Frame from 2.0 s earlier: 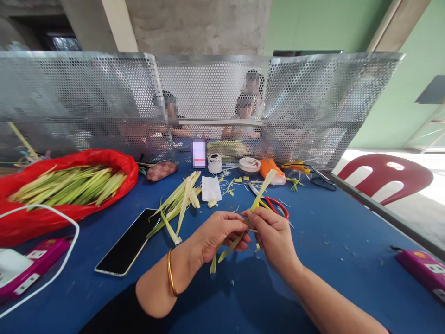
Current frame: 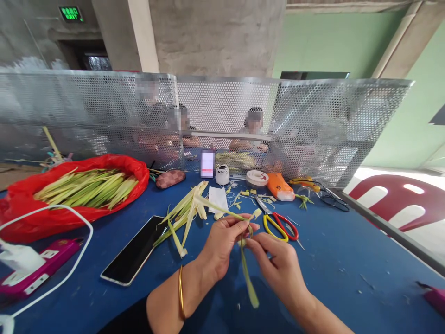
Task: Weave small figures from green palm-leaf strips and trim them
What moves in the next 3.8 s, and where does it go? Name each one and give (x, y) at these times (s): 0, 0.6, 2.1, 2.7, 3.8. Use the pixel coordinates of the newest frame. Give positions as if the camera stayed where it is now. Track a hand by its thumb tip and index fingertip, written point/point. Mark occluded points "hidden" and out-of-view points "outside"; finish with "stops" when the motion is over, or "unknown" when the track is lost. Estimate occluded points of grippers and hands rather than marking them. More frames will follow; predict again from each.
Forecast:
woven palm-leaf strip figure: (244, 237) (252, 245) (250, 229) (259, 240) (251, 230)
left hand: (252, 222)/(252, 218) (262, 240)/(261, 251) (251, 222)/(251, 218) (264, 240)/(262, 242) (253, 222)/(258, 230)
right hand: (252, 238)/(253, 252) (258, 226)/(254, 232) (253, 233)/(257, 250) (261, 224)/(264, 236) (261, 220)/(255, 229)

